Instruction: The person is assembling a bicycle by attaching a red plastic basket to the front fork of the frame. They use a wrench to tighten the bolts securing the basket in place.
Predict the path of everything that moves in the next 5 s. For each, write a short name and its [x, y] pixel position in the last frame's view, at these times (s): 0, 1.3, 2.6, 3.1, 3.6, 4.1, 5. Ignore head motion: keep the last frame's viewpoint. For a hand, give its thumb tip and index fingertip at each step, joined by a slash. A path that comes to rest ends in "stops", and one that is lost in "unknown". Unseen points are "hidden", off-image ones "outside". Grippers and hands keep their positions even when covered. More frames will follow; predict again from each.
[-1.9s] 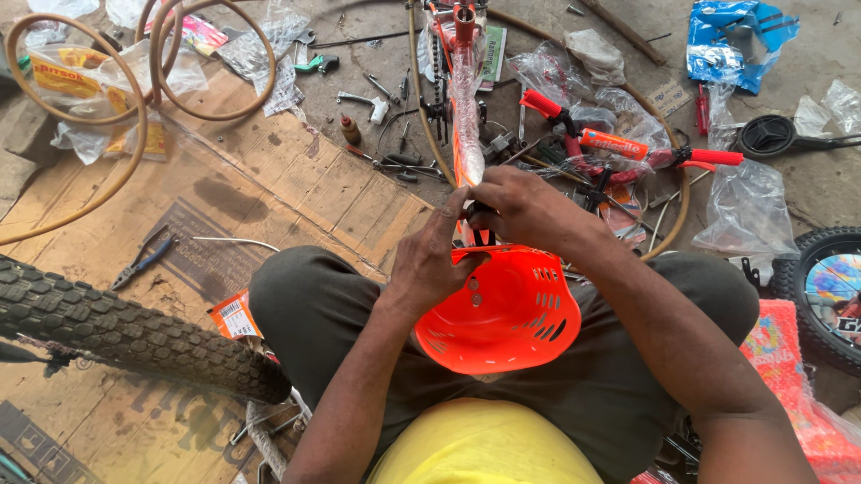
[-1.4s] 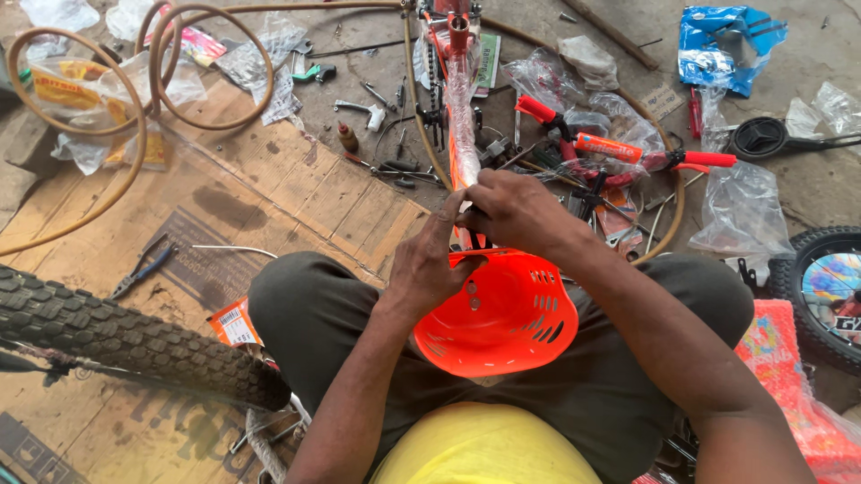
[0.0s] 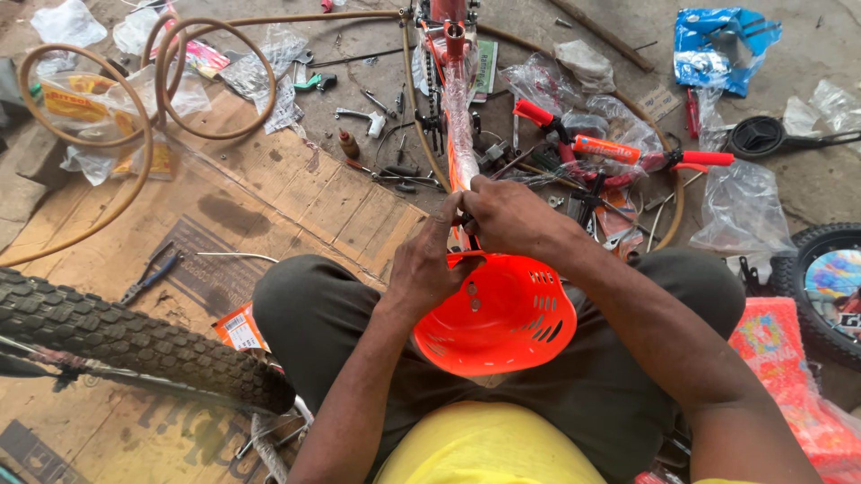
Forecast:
right hand: [473, 225]/[471, 215] [457, 215]/[494, 205] [480, 229]/[462, 188] [482, 222]/[462, 200] [479, 218]/[465, 202] [475, 221]/[470, 202] [481, 221]/[475, 211]

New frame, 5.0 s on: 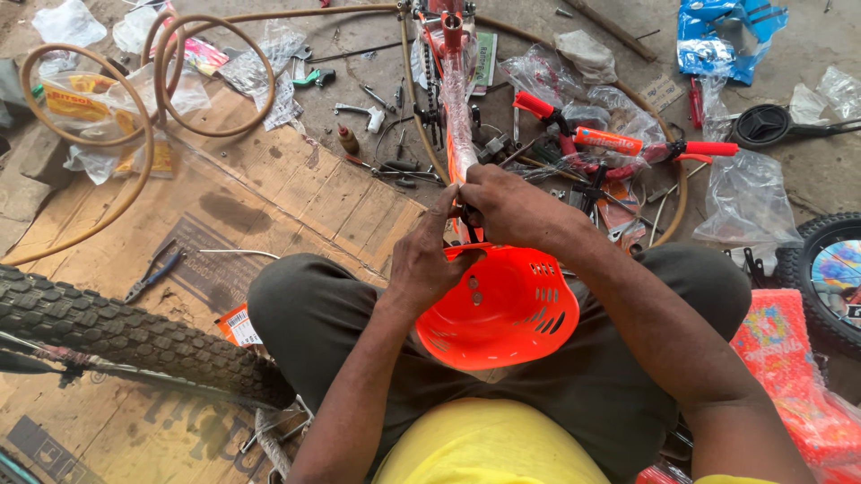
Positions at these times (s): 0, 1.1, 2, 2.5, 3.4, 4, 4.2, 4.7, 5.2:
black headset ring nut: [468, 212] [471, 211] [474, 206] [474, 207] [474, 212] [473, 211] [490, 212] [477, 211] [473, 212]
left hand: [478, 256]/[450, 183] [481, 257]/[451, 183] [481, 256]/[449, 183] [481, 256]/[449, 184] [480, 258]/[450, 187] [479, 258]/[448, 184] [488, 256]/[460, 189] [478, 259]/[458, 239] [475, 254]/[455, 238]
right hand: [476, 219]/[470, 208] [470, 216]/[470, 203] [474, 223]/[459, 200] [476, 217]/[452, 173] [483, 218]/[462, 187] [468, 217]/[461, 183] [478, 187]/[474, 168] [474, 218]/[465, 194] [463, 216]/[470, 189]

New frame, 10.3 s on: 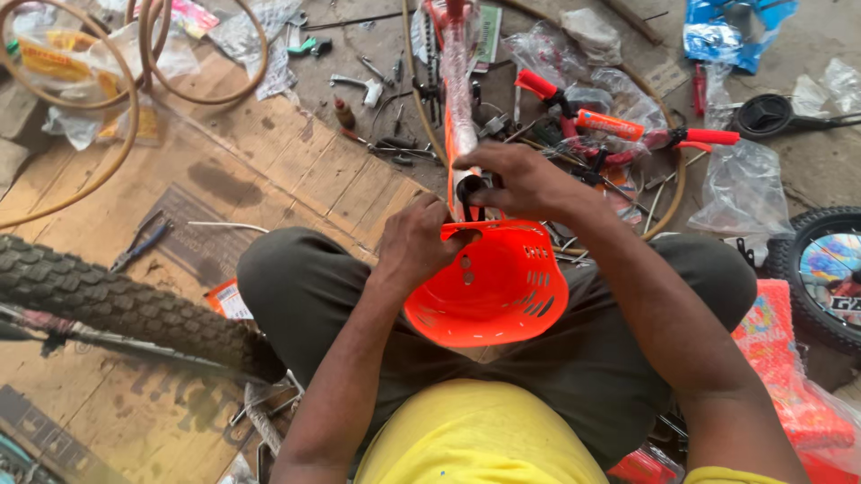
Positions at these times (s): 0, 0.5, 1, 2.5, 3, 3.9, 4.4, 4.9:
left hand: [471, 239]/[445, 225] [472, 237]/[447, 223] [472, 234]/[446, 223] [476, 236]/[461, 220] [475, 236]/[457, 223] [474, 237]/[462, 222] stops

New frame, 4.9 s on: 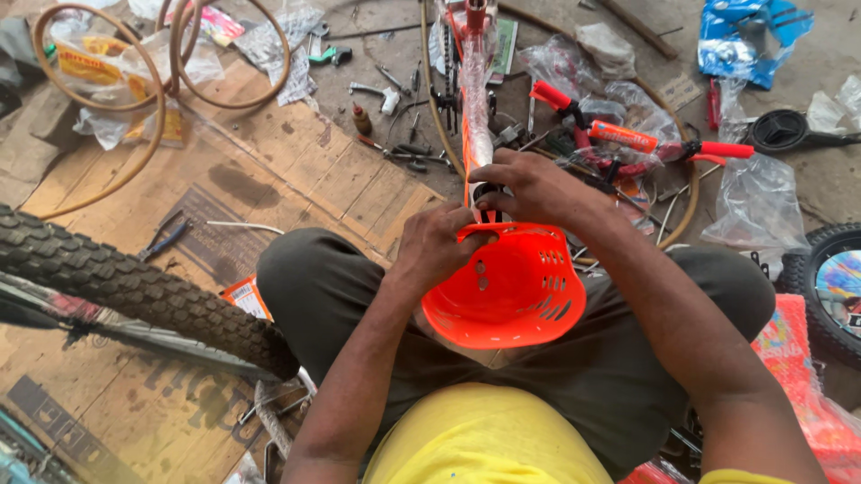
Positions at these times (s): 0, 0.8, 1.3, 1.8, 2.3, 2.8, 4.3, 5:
right hand: [485, 206]/[474, 181] [486, 207]/[477, 183] [474, 200]/[491, 178] [487, 209]/[475, 179] stops

